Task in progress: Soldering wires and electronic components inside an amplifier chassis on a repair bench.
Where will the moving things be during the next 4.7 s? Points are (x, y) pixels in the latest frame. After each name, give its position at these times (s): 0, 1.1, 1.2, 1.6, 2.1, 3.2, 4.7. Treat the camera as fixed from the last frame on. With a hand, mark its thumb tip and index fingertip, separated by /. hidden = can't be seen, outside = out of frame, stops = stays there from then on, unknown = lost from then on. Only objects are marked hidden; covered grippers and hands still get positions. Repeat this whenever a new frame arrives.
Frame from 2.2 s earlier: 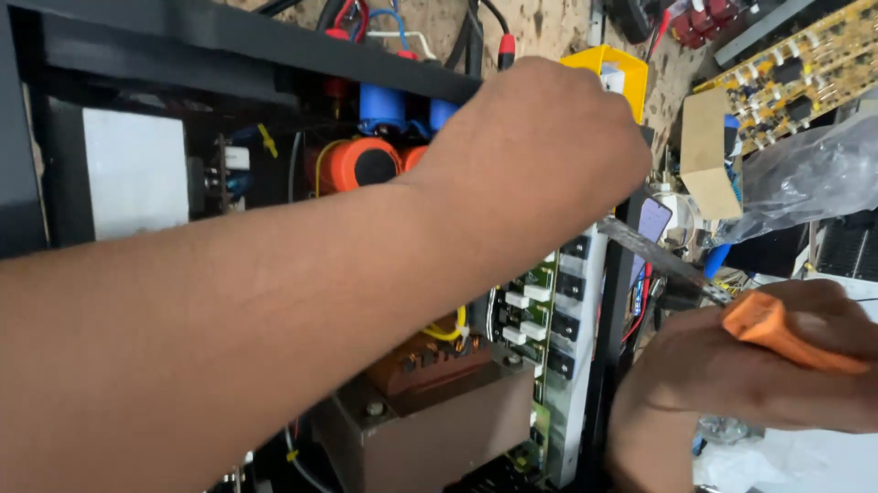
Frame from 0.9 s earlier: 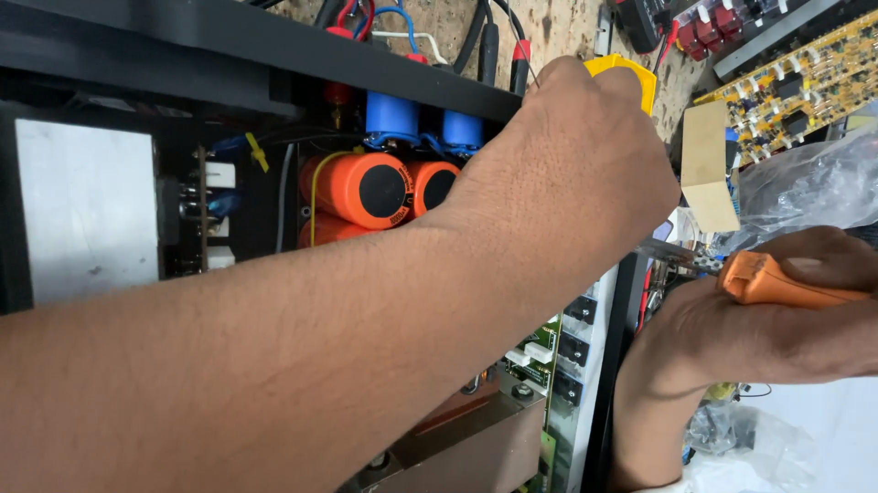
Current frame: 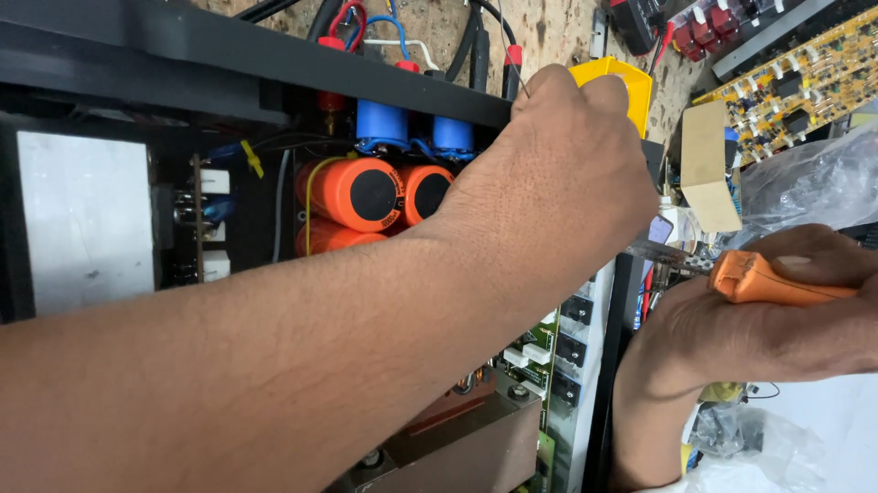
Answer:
orange-handled soldering iron: (741, 277) (756, 290) (756, 290) (754, 288) (734, 280) (730, 271) outside
thin solder wire: (521, 81) (515, 70) (515, 72) (501, 66) (490, 68) (517, 71) hidden
left hand: (559, 185)/(552, 198) (558, 185)/(555, 194) (560, 186)/(555, 194) (565, 189)/(560, 196) (558, 184)/(553, 184) (538, 178)/(537, 177) unknown
right hand: outside/(814, 275) outside/(824, 301) outside/(816, 303) (877, 327)/(821, 304) (877, 316)/(809, 277) (851, 274)/(798, 262) outside

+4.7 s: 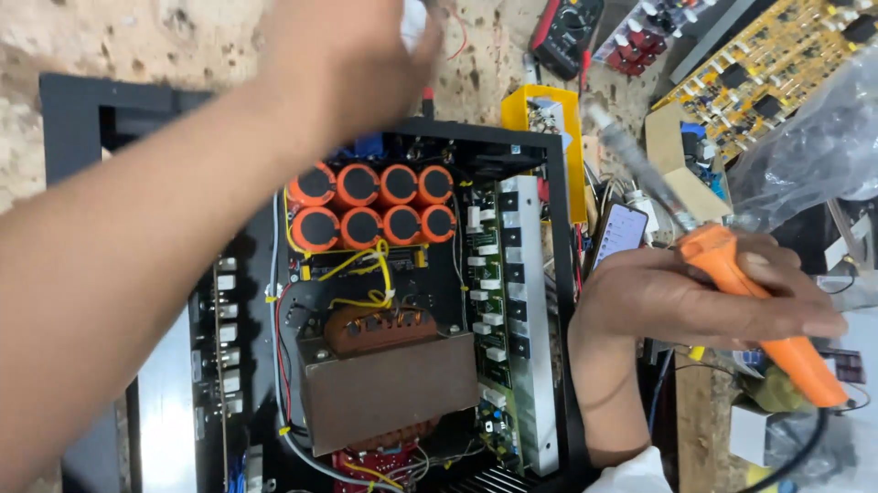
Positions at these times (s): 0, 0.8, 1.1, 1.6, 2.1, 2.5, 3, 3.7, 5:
orange-handled soldering iron: (711, 251) (722, 214) (711, 220) (704, 224) (714, 238) (718, 238) (707, 230) (701, 233) (577, 210)
right hand: (802, 331)/(750, 269) (755, 276)/(727, 237) (709, 281)/(709, 246) (684, 277)/(704, 243) (735, 295)/(711, 263) (738, 294)/(716, 270) (698, 286)/(715, 245) (710, 288)/(720, 241) (633, 200)/(638, 186)

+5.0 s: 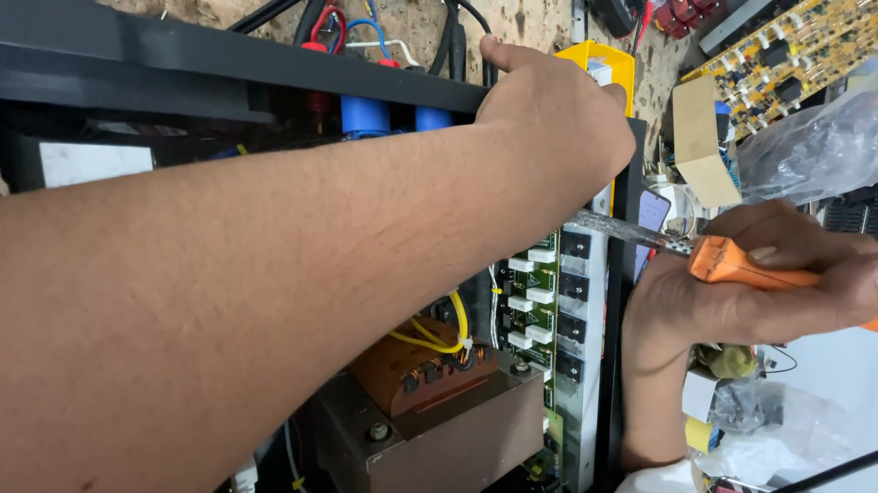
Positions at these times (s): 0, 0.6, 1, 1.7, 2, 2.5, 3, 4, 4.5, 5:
left hand: (545, 159)/(565, 128) (540, 168)/(561, 132) (543, 163)/(561, 124) (535, 168)/(555, 133) (535, 170)/(559, 131) (531, 169)/(559, 127) (525, 176)/(555, 135) (529, 169)/(556, 128) (524, 172)/(554, 131) (533, 162)/(553, 127)
right hand: (832, 278)/(802, 243) (843, 286)/(795, 245) (855, 289)/(781, 246) (853, 308)/(779, 257) (848, 300)/(800, 242) (847, 289)/(809, 227) (853, 280)/(806, 240) (820, 275)/(844, 247) (803, 263)/outside (814, 273)/(836, 260)

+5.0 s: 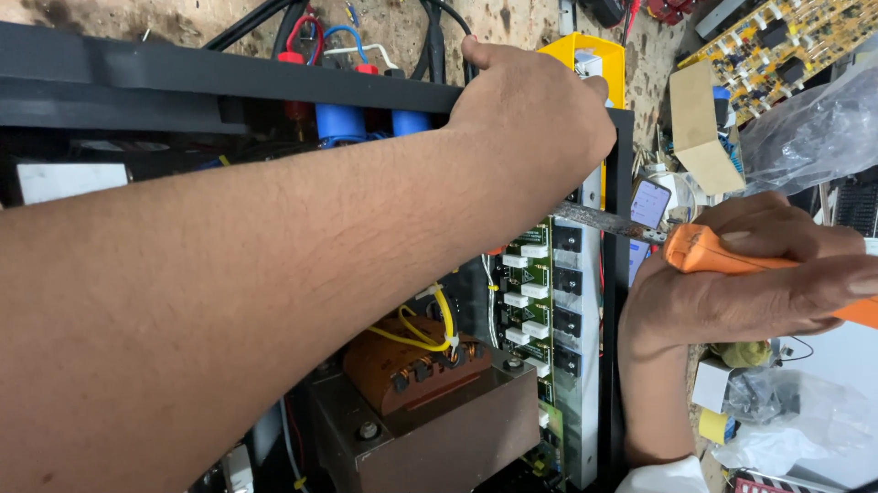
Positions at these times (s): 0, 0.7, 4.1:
orange-handled soldering iron: (693, 248) (741, 284) (592, 464)
left hand: (522, 156)/(543, 119) (511, 153)/(540, 121) (497, 205)/(494, 197)
right hand: (810, 263)/(831, 250) (857, 327)/(798, 284) (564, 447)/(550, 452)

